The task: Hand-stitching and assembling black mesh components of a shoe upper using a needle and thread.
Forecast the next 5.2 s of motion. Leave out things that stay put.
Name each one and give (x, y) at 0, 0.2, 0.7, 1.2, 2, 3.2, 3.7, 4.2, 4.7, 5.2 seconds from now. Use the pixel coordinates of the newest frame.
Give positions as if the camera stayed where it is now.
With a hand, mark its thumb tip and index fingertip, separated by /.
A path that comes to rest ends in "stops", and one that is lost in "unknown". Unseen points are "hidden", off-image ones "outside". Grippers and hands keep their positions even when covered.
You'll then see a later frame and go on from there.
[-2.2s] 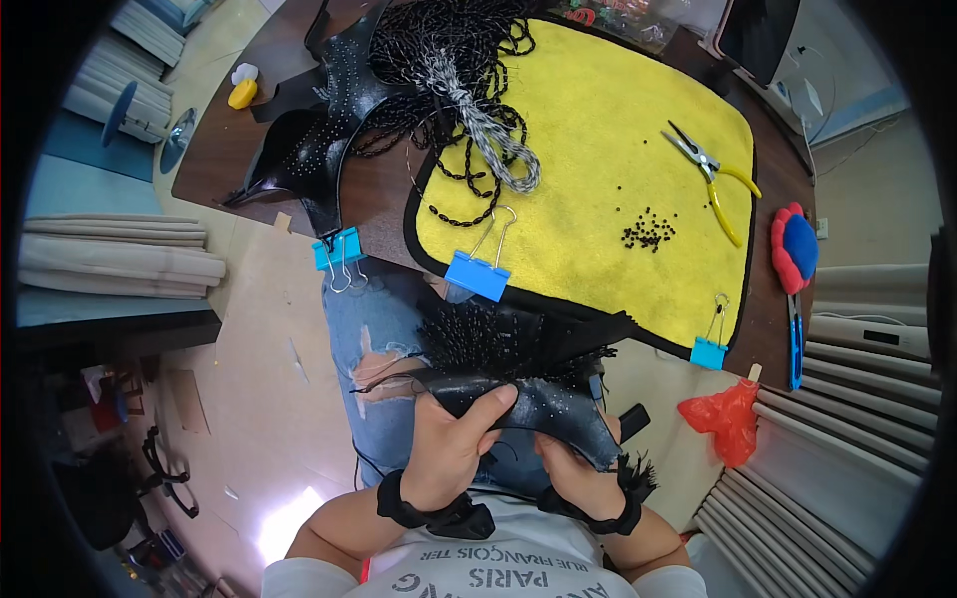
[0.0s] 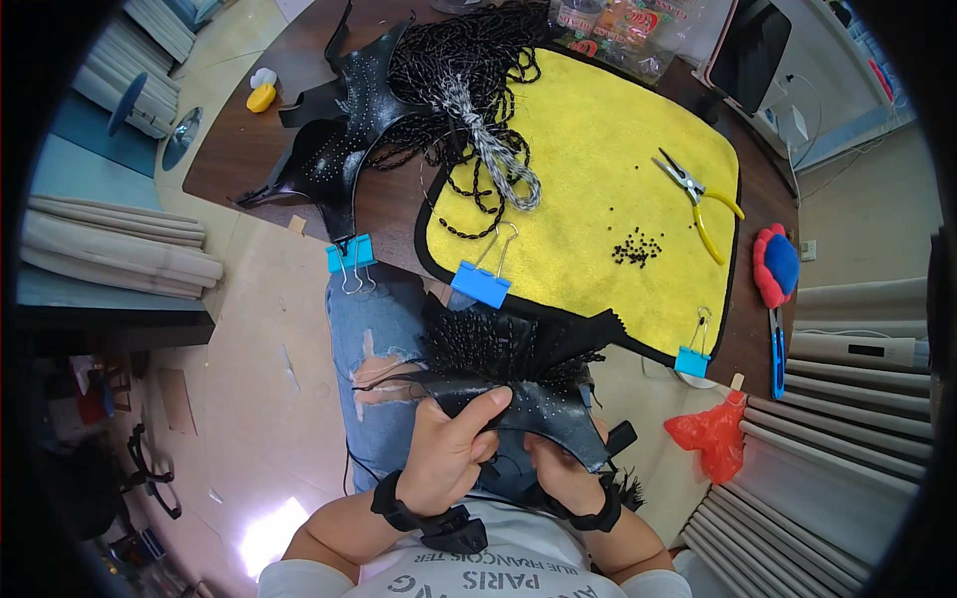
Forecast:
black shoe upper with beaded fringe: (517, 386) (518, 386) (521, 385) (521, 382) (496, 377) (504, 381) (529, 383) (514, 387) stops
needle with black thread: hidden hidden hidden hidden (518, 384) hidden hidden hidden (713, 512) (692, 443)
strand of black beads: (467, 235) (467, 235) (467, 235) (467, 235) (467, 235) (467, 235) (467, 235) (467, 235) (468, 238) (464, 186)
left hand: (499, 394)/(506, 402) (500, 395)/(507, 403) (505, 395)/(509, 403) (502, 391)/(506, 400) (509, 384)/(509, 396) (518, 412)/(518, 399) (531, 412)/(532, 399) (425, 434)/(430, 416) (429, 240)/(432, 225) (438, 153)/(434, 142)
right hand: (527, 440)/(521, 418) (525, 436)/(520, 413) (524, 429)/(517, 412) (526, 419)/(520, 407) (531, 392)/(539, 377) unknown

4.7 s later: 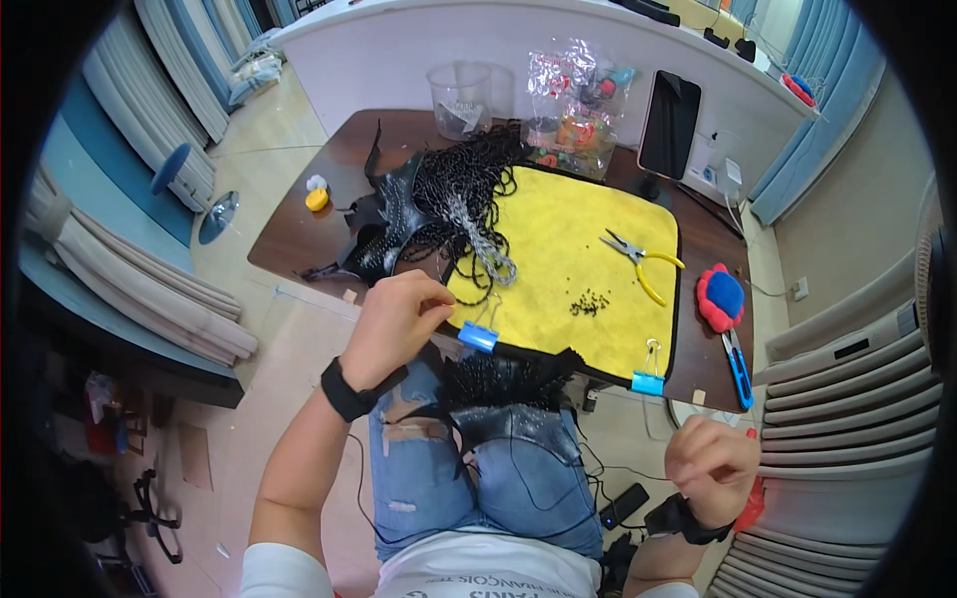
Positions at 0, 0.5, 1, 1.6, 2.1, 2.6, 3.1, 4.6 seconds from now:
needle with black thread: (668, 478) (648, 436) (551, 363) (535, 394) (504, 390) (497, 373) stops
strand of black beads: (468, 303) (465, 271) (517, 307) (500, 312) (479, 325) (486, 329) hidden (484, 331)
left hand: (443, 307)/(445, 297) (447, 249)/(445, 242) (548, 389)/(554, 375) (502, 343)/(523, 340) (482, 376)/(499, 358) (489, 382)/(505, 362) unknown
right hand: (674, 489)/(680, 477) (652, 432)/(653, 424) (572, 406)/(570, 403) (546, 428)/(546, 426) (515, 420)/(515, 415) (512, 397)/(507, 378) (509, 394)/(504, 375) (506, 404)/(504, 382)

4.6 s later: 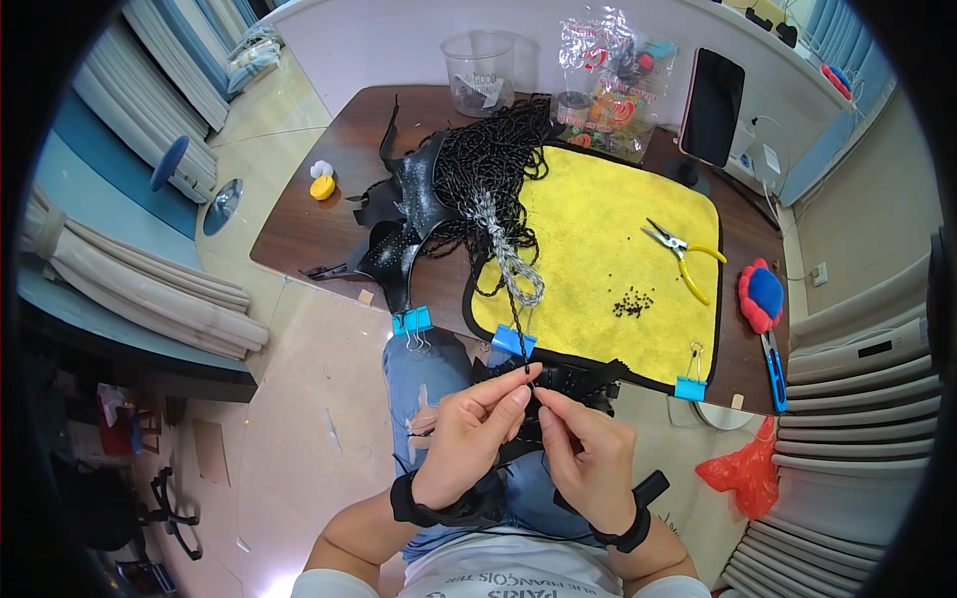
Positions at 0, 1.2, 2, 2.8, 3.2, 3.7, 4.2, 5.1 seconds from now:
needle with black thread: (532, 389) (536, 374) (499, 354) (504, 354) (514, 346) (522, 339) (529, 339) (582, 381)
strand of black beads: (520, 336) (525, 334) (501, 314) (499, 303) (508, 305) (515, 305) (519, 306) (480, 296)
left hand: (523, 394)/(537, 365) (533, 404)/(546, 371) (509, 379)/(524, 367) (515, 379)/(525, 367) (491, 342)/(506, 353) (507, 333)/(522, 349) (515, 334)/(528, 339) (480, 305)/(487, 313)
right hand: (547, 418)/(545, 396) (542, 382)/(559, 340) (523, 315)/(520, 319) (497, 315)/(500, 324) (520, 320)/(517, 327) (529, 316)/(531, 322) (533, 317)/(535, 324) (602, 375)/(604, 376)

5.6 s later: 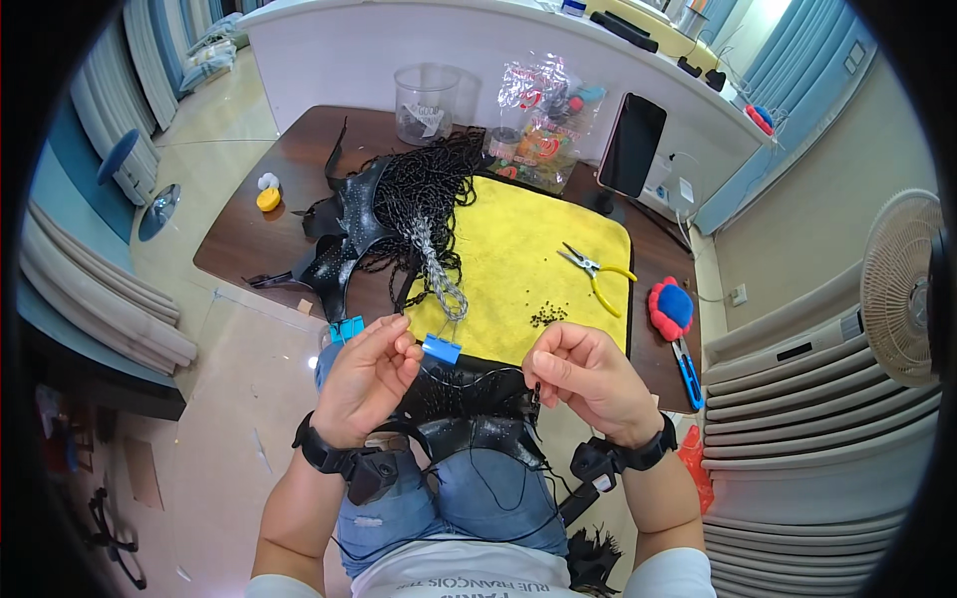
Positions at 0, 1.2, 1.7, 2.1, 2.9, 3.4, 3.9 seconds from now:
needle with black thread: (534, 384) (466, 353) stops
strand of black beads: (402, 300) (458, 325) (463, 328) stops
left hand: (397, 319)/(399, 326) (455, 353)/(468, 345) unknown
right hand: (537, 356)/(535, 365) (475, 364)/(468, 365) (479, 364)/(472, 364) (480, 358)/(484, 331) (474, 355)/(478, 320) (477, 360)/(481, 325) (481, 363)/(483, 331)

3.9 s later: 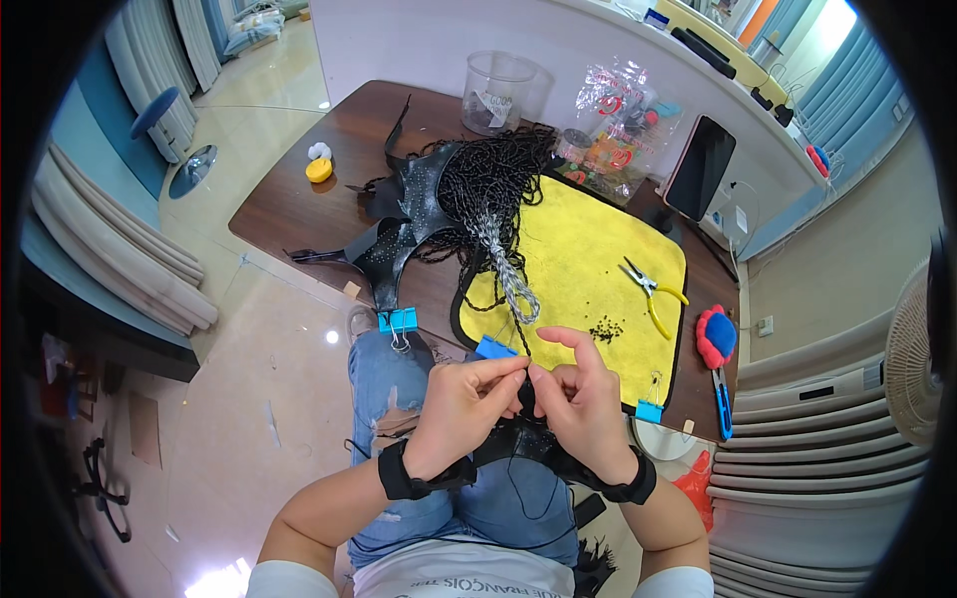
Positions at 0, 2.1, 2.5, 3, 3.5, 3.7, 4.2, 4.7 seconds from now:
needle with black thread: (529, 363) (542, 400) (541, 400) (541, 399) (543, 401) (543, 401) (528, 381) (537, 392)
left hand: (519, 377)/(527, 363) (533, 413)/(536, 416) stops
right hand: (537, 372)/(543, 339) (544, 386)/(540, 357) (543, 382)/(543, 351) (543, 368)/(547, 335) (549, 379)/(554, 345) (547, 374)/(552, 341) (534, 361)/(524, 355) (536, 365)/(524, 373)

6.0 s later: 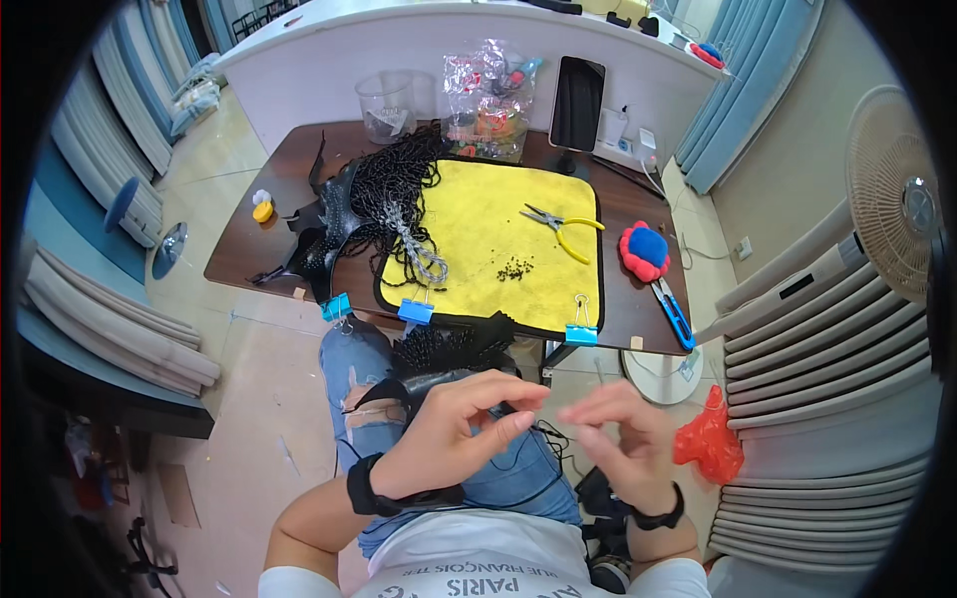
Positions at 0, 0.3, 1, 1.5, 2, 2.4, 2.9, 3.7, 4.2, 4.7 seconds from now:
needle with black thread: (559, 417) (538, 420) (528, 287) (526, 282) (523, 283) (528, 282) (490, 393) (428, 390) (433, 403) (444, 416)
left hand: (527, 412)/(544, 390) (527, 425)/(543, 416) (499, 462)/(505, 466) (506, 458)/(511, 462) unknown
right hand: (584, 429)/(580, 416) (542, 431)/(543, 418) (539, 292)/(540, 289) (542, 293)/(537, 284) (541, 293)/(534, 283) (542, 292)/(539, 285) (498, 402)/(503, 389) (556, 122)/(604, 118) (556, 121)/(601, 118) (536, 161)/(554, 144)

